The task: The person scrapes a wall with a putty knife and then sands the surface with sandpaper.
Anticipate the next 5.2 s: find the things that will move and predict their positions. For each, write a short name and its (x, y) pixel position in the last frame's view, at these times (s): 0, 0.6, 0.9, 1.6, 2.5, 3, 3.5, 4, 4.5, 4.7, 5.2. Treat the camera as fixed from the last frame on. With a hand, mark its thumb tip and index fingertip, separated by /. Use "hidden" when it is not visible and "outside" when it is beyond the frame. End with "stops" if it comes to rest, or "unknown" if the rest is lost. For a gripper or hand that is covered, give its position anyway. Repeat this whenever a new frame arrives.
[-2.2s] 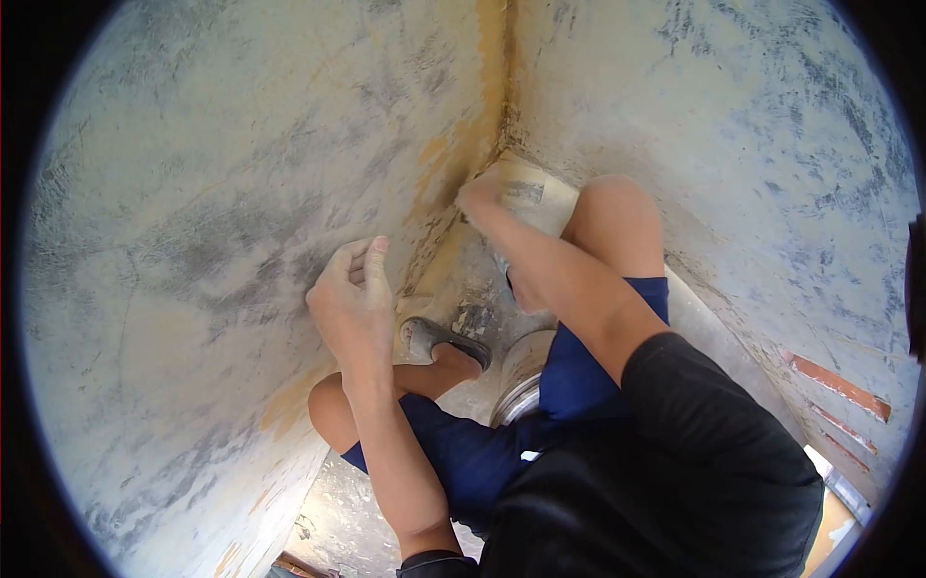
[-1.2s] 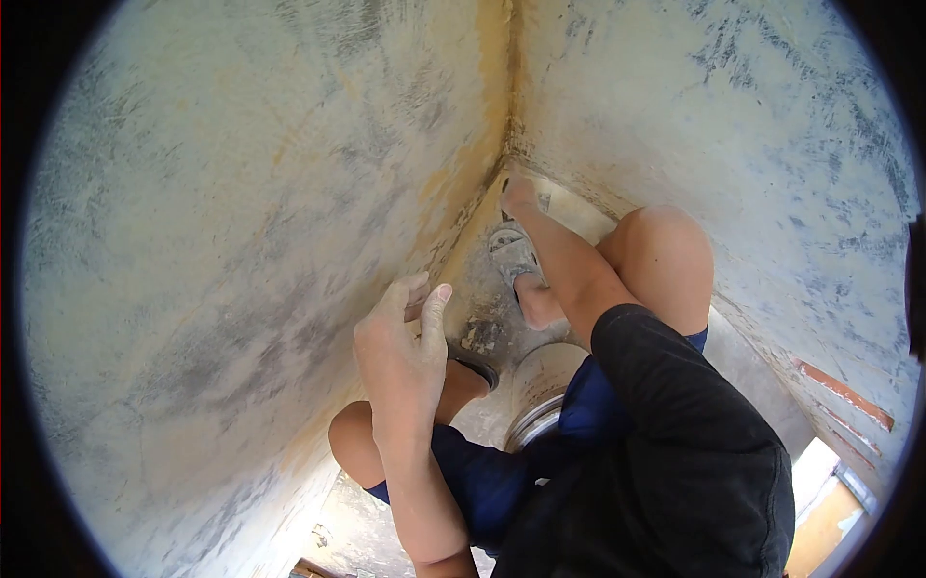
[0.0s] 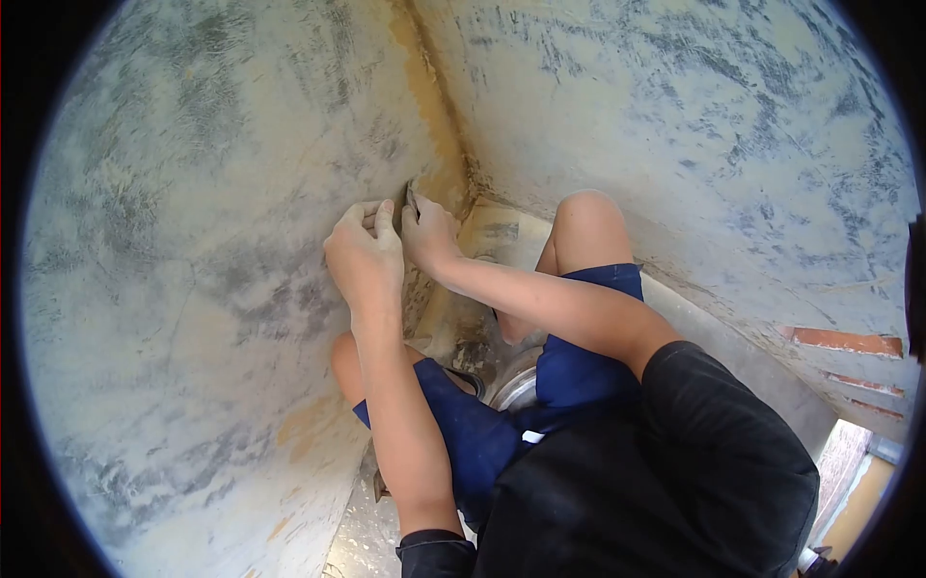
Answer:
folded dark gray sandpaper: (411, 198) (419, 210) (417, 202) (402, 221) (412, 206) (424, 199) (420, 201) (420, 201) (409, 208) (415, 204) (416, 205)
left hand: (384, 204)/(380, 208) (358, 220)/(351, 225) (372, 236)/(362, 238) (358, 240)/(352, 244) (342, 225)/(349, 189) (355, 242)/(364, 182) (342, 237)/(374, 166) stops
right hand: (410, 209)/(410, 205) (420, 224)/(427, 204) (416, 221)/(425, 198) (411, 236)/(418, 203) (410, 223)/(424, 194) (418, 204)/(423, 209) (421, 225)/(423, 205) (421, 220)/(424, 198) (416, 229)/(414, 204) (415, 221)/(411, 209) (417, 232)/(417, 206)

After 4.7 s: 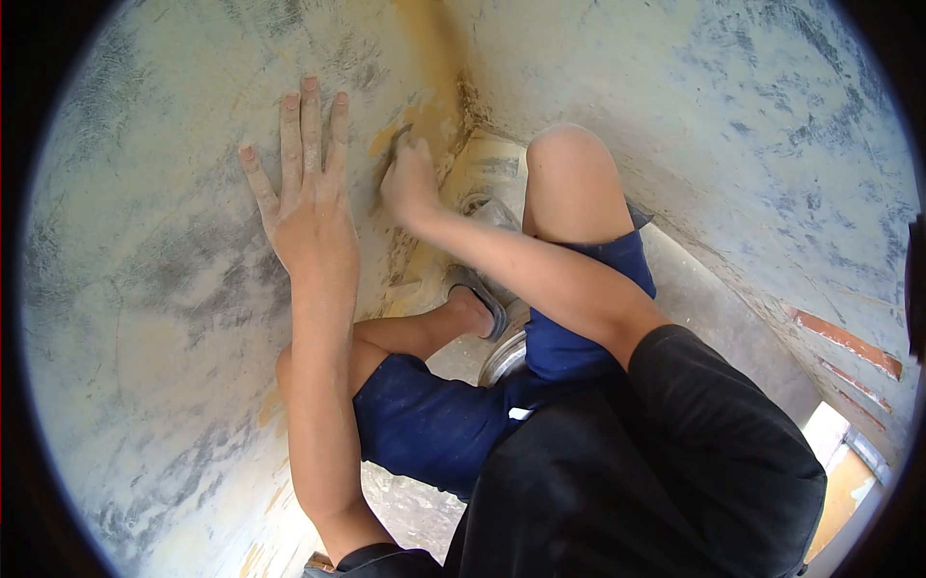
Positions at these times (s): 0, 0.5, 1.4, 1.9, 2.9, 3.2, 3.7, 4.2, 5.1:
right hand: (400, 160)/(396, 145) (403, 174)/(402, 143) (404, 153)/(416, 122) (410, 166)/(417, 144) (389, 160)/(399, 138) (396, 143)/(398, 138) (389, 157)/(391, 149) stops

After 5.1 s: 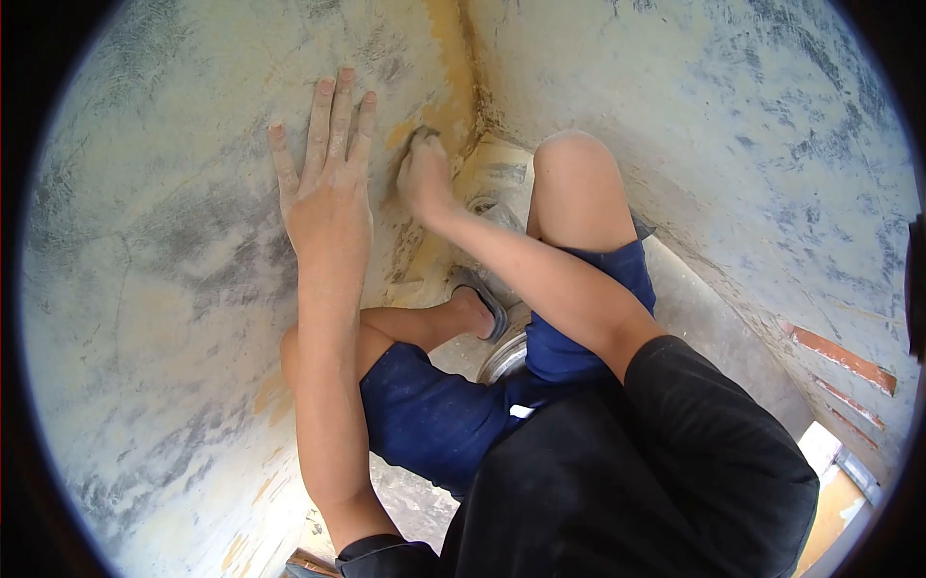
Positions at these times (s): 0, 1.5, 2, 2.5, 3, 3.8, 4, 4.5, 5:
folded dark gray sandpaper: (422, 137) (412, 142) (412, 142) (419, 134) (428, 129) (427, 129) (442, 119) (424, 129) (389, 171)
right hand: (413, 153)/(413, 145) (407, 163)/(403, 158) (405, 162)/(402, 154) (418, 154)/(417, 142) (426, 147)/(423, 134) (426, 159)/(427, 128) (435, 140)/(437, 114) (412, 149)/(413, 135) (393, 193)/(402, 157)

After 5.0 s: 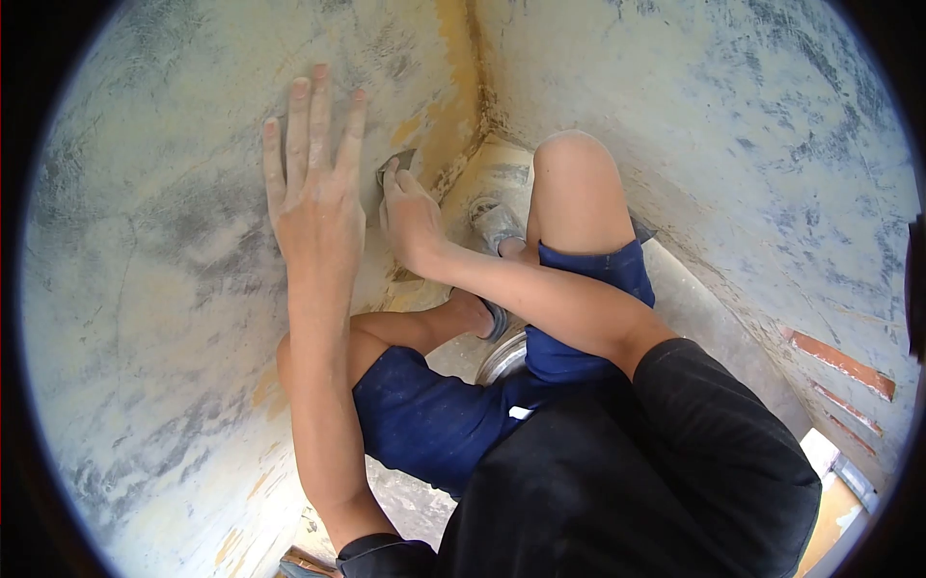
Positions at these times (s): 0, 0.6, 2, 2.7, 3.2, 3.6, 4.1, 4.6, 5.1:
folded dark gray sandpaper: (394, 168) (433, 127) (421, 130) (422, 128) (403, 146) (431, 122) (416, 133) (395, 148) (409, 129)
left hand: (332, 167)/(364, 93) (309, 181)/(342, 97) (312, 186)/(351, 97) (318, 182)/(353, 95) stops
right hand: (397, 189)/(407, 154) (416, 152)/(423, 135) (410, 159)/(420, 126) (415, 154)/(424, 120) (399, 177)/(400, 149) (416, 150)/(420, 123) (411, 157)/(413, 133) (401, 167)/(403, 131) (408, 155)/(414, 118)

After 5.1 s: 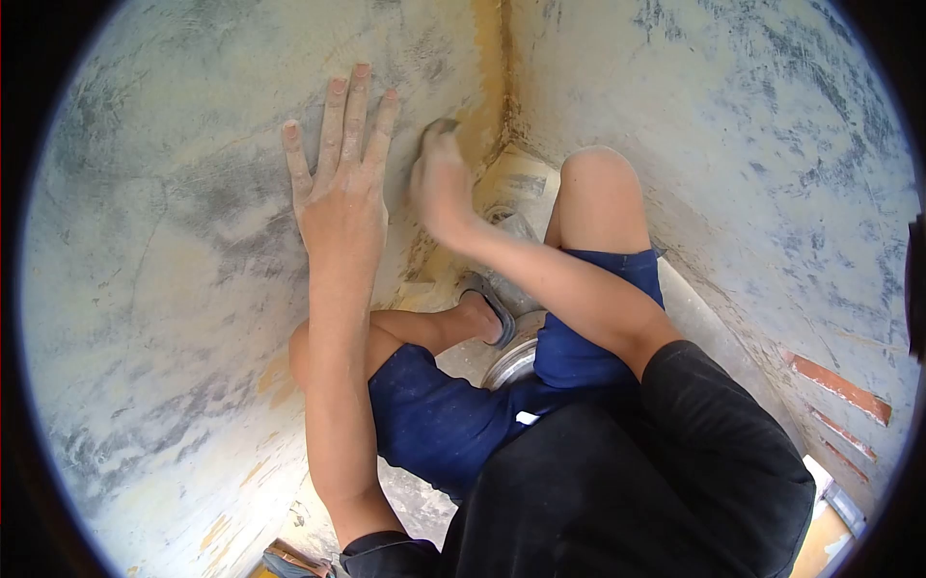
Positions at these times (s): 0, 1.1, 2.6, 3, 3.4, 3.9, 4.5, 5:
folded dark gray sandpaper: (438, 131) (442, 128) (419, 142) (422, 137) (412, 144) (448, 122) (457, 148) (458, 178)
right hand: (436, 157)/(443, 121) (429, 156)/(435, 123) (426, 172)/(426, 131) (418, 170)/(422, 130) (417, 184)/(413, 138) (444, 138)/(444, 121) (468, 110)/(455, 114) (456, 147)/(445, 145)

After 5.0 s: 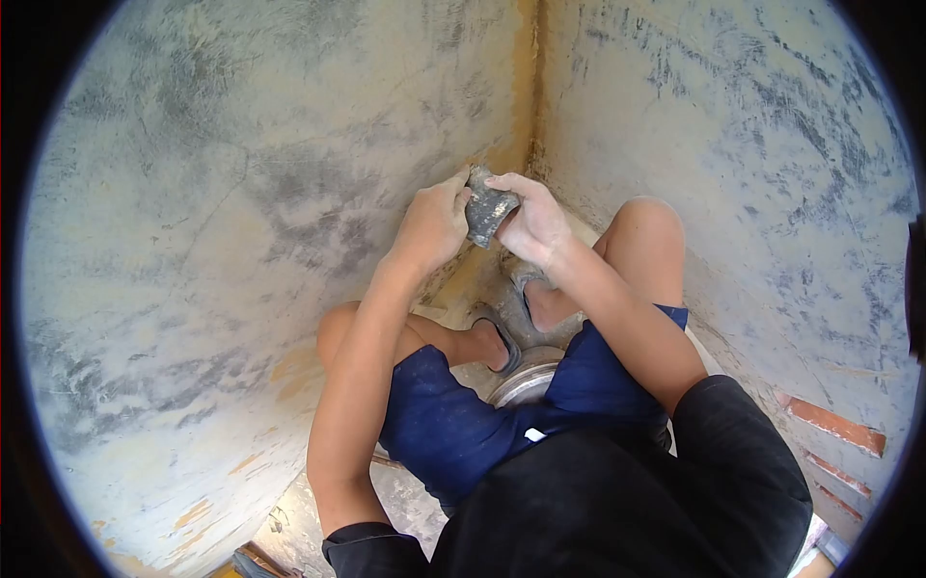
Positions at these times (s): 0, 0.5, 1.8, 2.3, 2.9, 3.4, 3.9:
folded dark gray sandpaper: (488, 207) (492, 199) (470, 157) (455, 170) (456, 169) (484, 151) (479, 153)
left hand: (466, 191)/(464, 170) (460, 198)/(452, 192) (410, 173)/(413, 152) (410, 144)/(397, 98) (410, 151)/(397, 107) (409, 152)/(397, 111) (408, 155)/(397, 115)
right hand: (489, 179)/(479, 176) (488, 180)/(479, 179) (458, 181)/(472, 155) (458, 199)/(471, 166) (460, 205)/(466, 165) (473, 187)/(485, 159) (471, 190)/(482, 153)

